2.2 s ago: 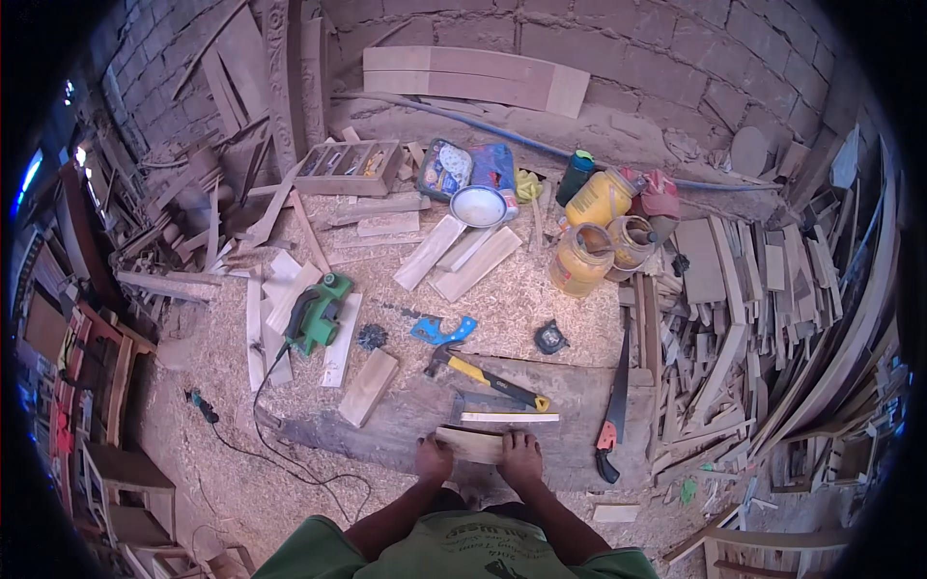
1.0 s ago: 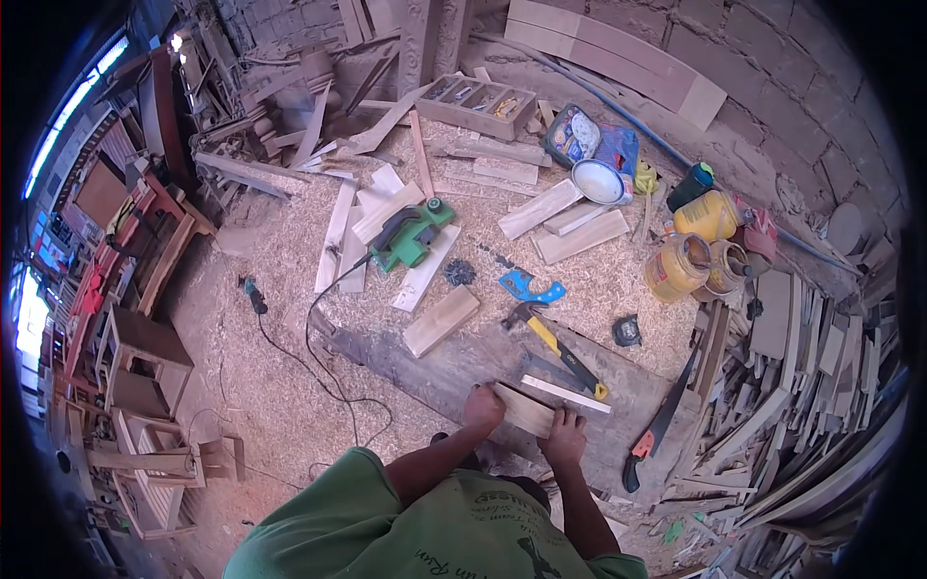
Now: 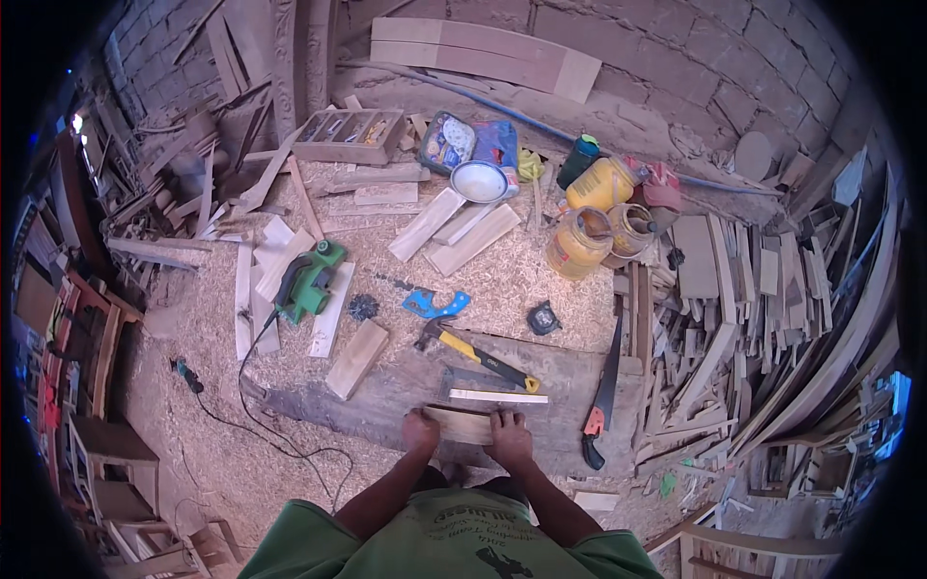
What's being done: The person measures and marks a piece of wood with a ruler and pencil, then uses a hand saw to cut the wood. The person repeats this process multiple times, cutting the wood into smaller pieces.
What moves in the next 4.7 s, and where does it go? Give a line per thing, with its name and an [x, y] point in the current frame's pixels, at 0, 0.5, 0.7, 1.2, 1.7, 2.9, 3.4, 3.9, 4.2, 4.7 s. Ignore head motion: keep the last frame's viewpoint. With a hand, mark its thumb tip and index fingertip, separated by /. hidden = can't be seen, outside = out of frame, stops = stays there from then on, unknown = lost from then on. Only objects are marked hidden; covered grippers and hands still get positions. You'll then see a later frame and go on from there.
short narrow wooden block: [458, 420] [456, 421] [457, 421] [458, 421] [459, 421] [461, 417] [457, 417] [458, 418] [467, 418] [424, 343]
yellow pencil: hidden hidden hidden hidden hidden hidden [606, 429] [499, 435] [499, 464] [510, 526]
left hand: [425, 413]/[423, 414] [435, 425]/[428, 417] [437, 427]/[432, 418] [439, 426]/[427, 419] [451, 428]/[422, 415] [442, 424]/[412, 409] [440, 424]/[405, 405] [440, 424]/[404, 402] [450, 426]/[417, 395] [430, 378]/[412, 355]
right hand: [487, 449]/[495, 413] [488, 449]/[495, 415] [490, 450]/[496, 417] [491, 450]/[496, 416] [489, 454]/[494, 418] [775, 508]/[798, 474] [596, 459]/[605, 444] [503, 446]/[502, 438] [505, 479]/[505, 472] [510, 533]/[512, 528]

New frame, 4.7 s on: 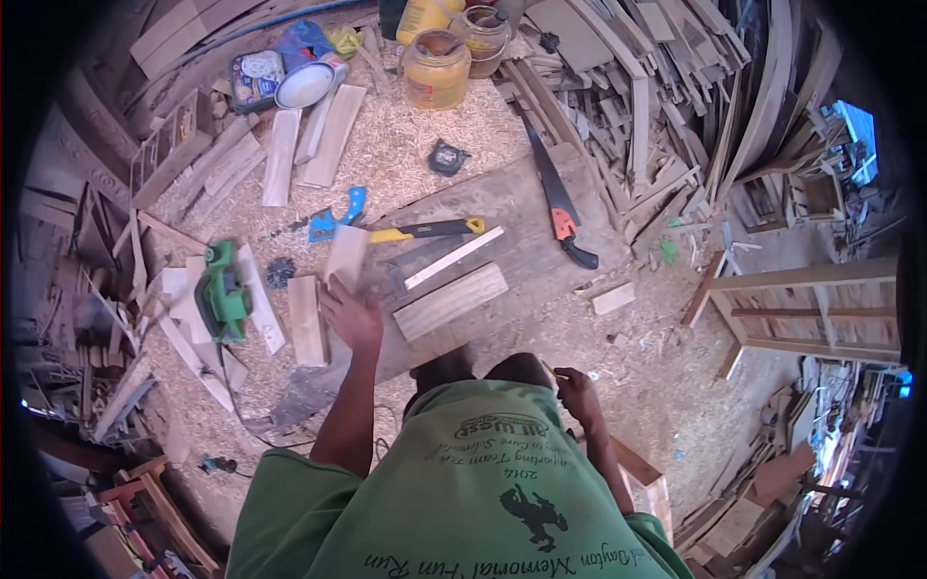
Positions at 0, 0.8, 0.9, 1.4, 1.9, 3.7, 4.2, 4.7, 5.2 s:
wide pale wooden board: [450, 301] [450, 301] [450, 301] [448, 302] [455, 303] [459, 303] [456, 305] [551, 216] [568, 184]
short narrow wooden block: [346, 259] [336, 277] stops
metal try square: [407, 258] [457, 303] [465, 292] [469, 292] [477, 298] [439, 243] stops
yellow pencil: [552, 371] [583, 395] [582, 392] [585, 384] [558, 355] hidden hidden hidden hidden
hand saw with orange and black handle: [553, 195] [553, 195] [553, 195] [553, 195] [553, 195] [553, 195] [555, 196] [629, 173] [645, 189]
left hand: [377, 287]/[346, 279] [430, 302]/[426, 279] [439, 292]/[438, 267] [443, 288]/[441, 266] [460, 285]/[452, 266] [440, 282]/[421, 261] [468, 318]/[453, 285] [561, 235]/[551, 197] [584, 188]/[571, 161]
right hand: [556, 377]/[554, 371] [590, 404]/[587, 398] [590, 401]/[586, 395] [598, 388]/[593, 385] [568, 366]/[561, 355] [845, 347]/[828, 338] [560, 263]/[565, 223] [649, 225]/[649, 198] [671, 232]/[670, 213]

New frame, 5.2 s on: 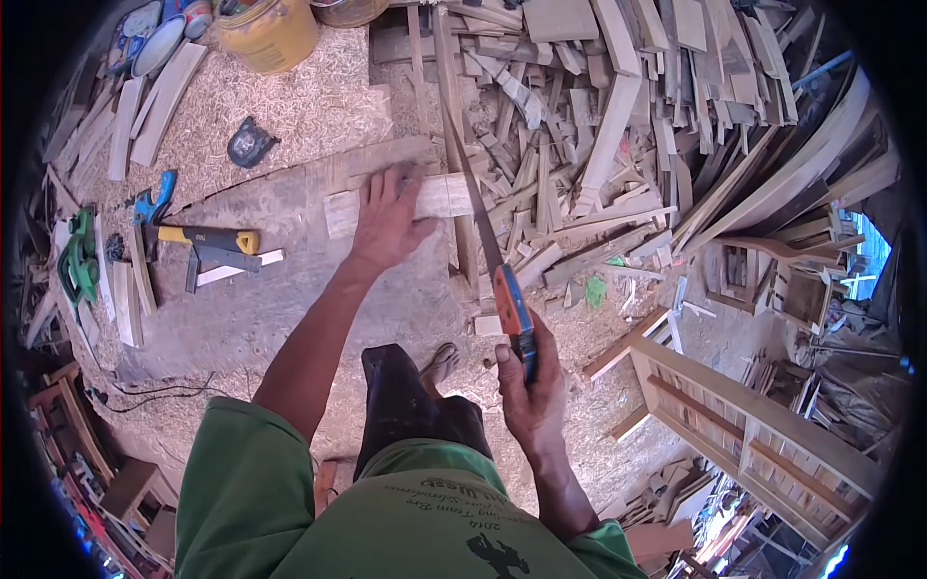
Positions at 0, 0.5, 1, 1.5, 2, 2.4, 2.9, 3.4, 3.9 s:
hand saw with orange and black handle: [492, 258] [480, 270] [460, 206] [457, 186] [456, 179] [471, 271] [478, 285] stops
left hand: [429, 212]/[419, 168] [435, 175]/[409, 162] [437, 175]/[409, 160] [440, 177]/[414, 161] [433, 173]/[419, 166] stops
right hand: [501, 350]/[527, 310] [498, 350]/[506, 323] [483, 277]/[484, 265] [479, 251]/[481, 256] [480, 246]/[481, 254] [499, 346]/[501, 341] [504, 355]/[503, 346] [502, 355]/[505, 354] [507, 356]/[505, 358]

